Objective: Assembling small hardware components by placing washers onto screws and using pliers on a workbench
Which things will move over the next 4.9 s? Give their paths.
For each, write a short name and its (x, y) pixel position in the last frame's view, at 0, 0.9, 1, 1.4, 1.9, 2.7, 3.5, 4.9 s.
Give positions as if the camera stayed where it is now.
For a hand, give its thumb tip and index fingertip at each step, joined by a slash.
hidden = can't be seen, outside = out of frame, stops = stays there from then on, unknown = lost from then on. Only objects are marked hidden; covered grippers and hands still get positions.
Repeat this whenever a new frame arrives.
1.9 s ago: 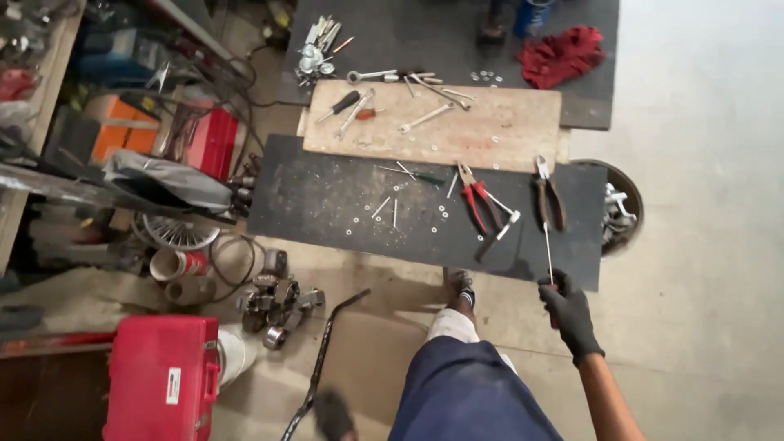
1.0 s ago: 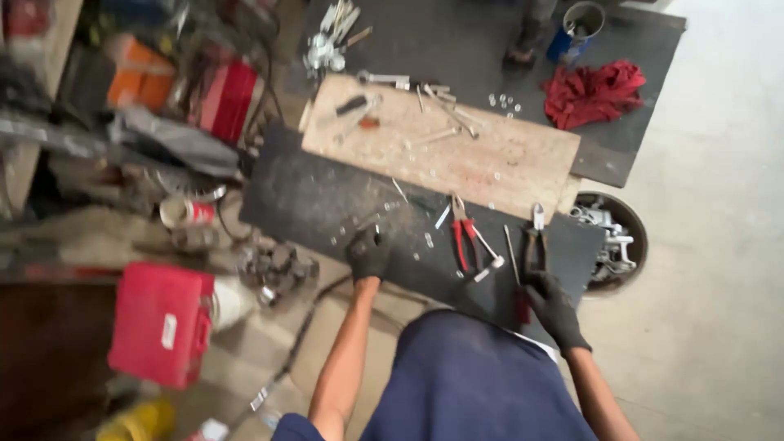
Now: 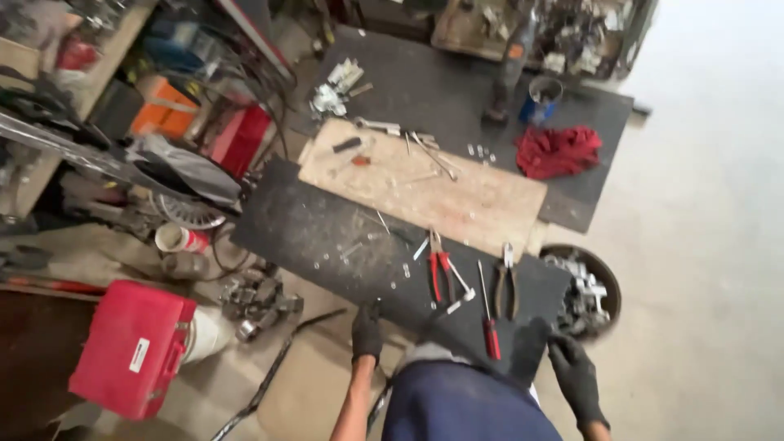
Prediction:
green-handled screwdriver: (392, 229) (392, 229) (392, 229) (392, 229) (392, 229) (390, 227) (397, 246) (366, 257)
long silver screw: (352, 250) hidden hidden hidden (436, 287) hidden hidden hidden
long silver screw: (382, 222) (382, 222) (382, 222) (382, 222) (382, 222) (375, 213) (407, 241) (397, 245)
left hand: (376, 296)/(376, 283) (354, 242)/(356, 240) (354, 248)/(354, 244) (402, 257)/(403, 255) (432, 271)/(441, 257) (381, 215)/(378, 222) (404, 253)/(402, 259) (361, 265)/(364, 258)
right hand: (552, 335)/(551, 327) (530, 342)/(529, 332) (524, 342)/(523, 330) (433, 257)/(432, 256) (425, 260)/(427, 254) (471, 279)/(472, 285) (420, 263)/(424, 270) (549, 137)/(566, 137)

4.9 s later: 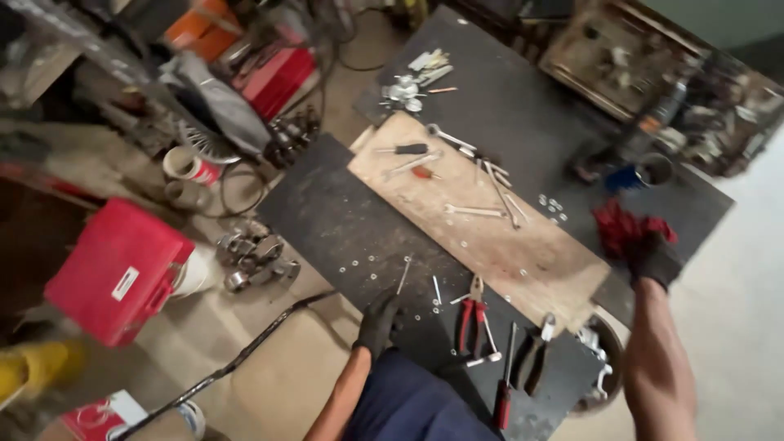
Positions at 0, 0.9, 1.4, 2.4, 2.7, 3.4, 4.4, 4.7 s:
green-handled screwdriver: (399, 288) (376, 306) (361, 318) (506, 116) (523, 123) (512, 133) stops
red rag: (630, 229) (382, 269) (500, 216) (544, 275) stops
left hand: (395, 300)/(398, 291) (384, 314)/(384, 299) (354, 338)/(359, 327) (501, 118)/(502, 113) (515, 126)/(517, 124) (530, 202)/(527, 203) (532, 209)/(532, 206) (539, 208)/(539, 200)
right hand: (630, 228)/(645, 231) (374, 268)/(380, 274) (495, 211)/(491, 204) (532, 298)/(554, 271) (531, 297)/(549, 268) (525, 298)/(545, 272) stops

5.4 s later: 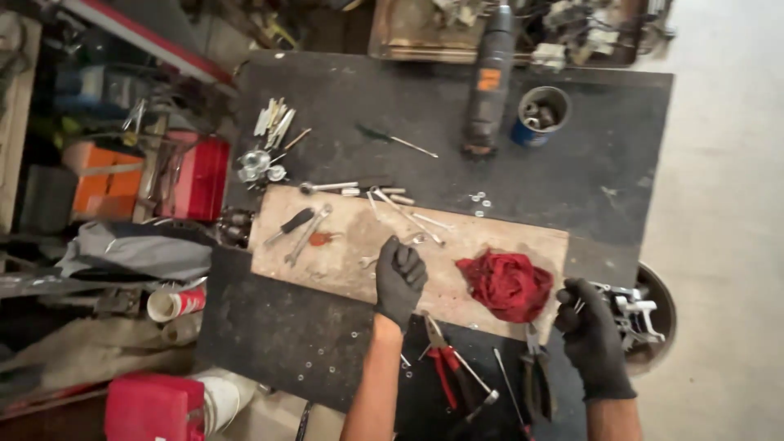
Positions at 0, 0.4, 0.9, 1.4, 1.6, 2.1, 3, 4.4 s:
handful of small washers: (481, 201) (481, 201) (481, 201) (481, 201) (481, 201) (481, 201) (495, 253) (491, 256)
left hand: (394, 239)/(401, 260) (381, 217)/(378, 206) (384, 225)/(378, 223) (389, 227)/(384, 231) (452, 245)/(442, 240) (469, 256)/(477, 230) (480, 198)/(477, 190) (463, 204)/(468, 190)
right hand: (572, 299)/(567, 286) (510, 221)/(516, 204) (503, 215)/(508, 193) (503, 212)/(454, 204) (496, 217)/(454, 210) (479, 229)/(460, 224) (502, 233)/(491, 238) (514, 230)/(487, 222)

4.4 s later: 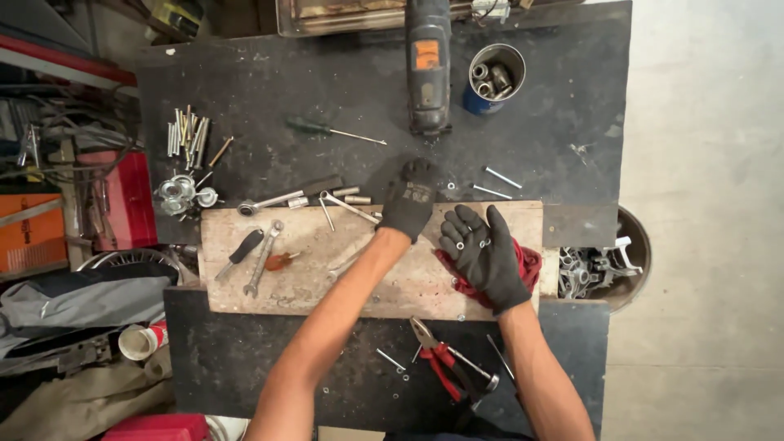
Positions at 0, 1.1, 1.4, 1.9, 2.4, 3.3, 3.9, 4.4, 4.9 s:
left hand: (430, 182)/(432, 166) (433, 192)/(431, 174) (429, 192)/(428, 175) (427, 186)/(426, 172) (420, 193)/(420, 176) (426, 188)/(417, 172) (452, 220)/(452, 209) (445, 183)/(440, 175) (470, 261)/(455, 250)
right hand: (491, 210)/(460, 208) (481, 211)/(457, 207) (484, 208)/(455, 199) (487, 208)/(456, 200) (488, 207)/(457, 200) (485, 209)/(455, 200) (483, 212)/(455, 203) (481, 215)/(459, 206) (468, 238)/(452, 234)

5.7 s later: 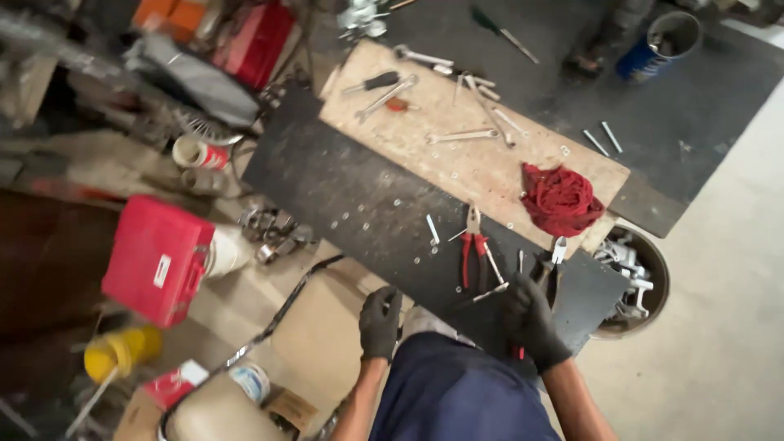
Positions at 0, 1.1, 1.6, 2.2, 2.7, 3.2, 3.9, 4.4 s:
left hand: (396, 293)/(394, 286) (316, 234)/(323, 232) (345, 211)/(345, 216) (386, 226)/(384, 229) (371, 225)/(366, 221) (359, 206)/(359, 204) (394, 199)/(394, 198) (392, 198)/(392, 193)
right hand: (523, 271)/(534, 300) (467, 257)/(471, 286) (462, 245)/(464, 274) (444, 229)/(445, 246) (472, 245)/(483, 270) (475, 249)/(485, 275) (479, 251)/(486, 277) (480, 244)/(486, 268)

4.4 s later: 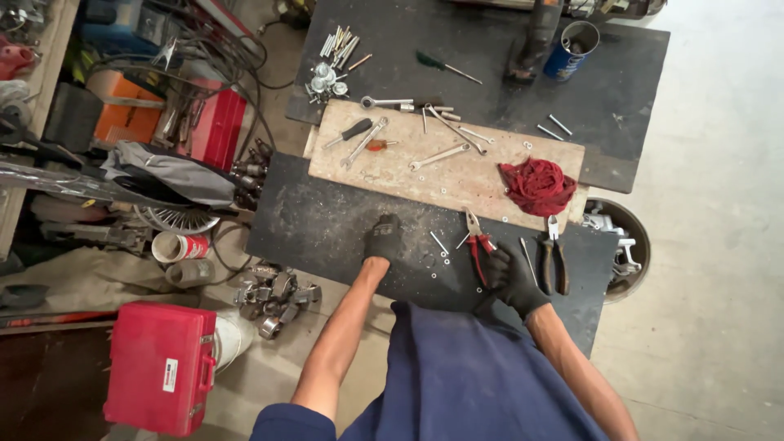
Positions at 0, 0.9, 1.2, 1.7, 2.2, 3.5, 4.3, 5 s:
left hand: (400, 229)/(397, 225) (437, 270)/(434, 266) (444, 276)/(435, 263) (452, 269)/(443, 252) (444, 245)/(429, 248) (467, 285)/(473, 280) (419, 177)/(415, 180) (422, 208)/(422, 183)
right hand: (495, 241)/(508, 260) (505, 248)/(519, 271) (507, 257)/(523, 279) (513, 258)/(528, 280) (513, 251)/(528, 273) (504, 237)/(504, 249) (516, 231)/(525, 251) (515, 231)/(523, 251)

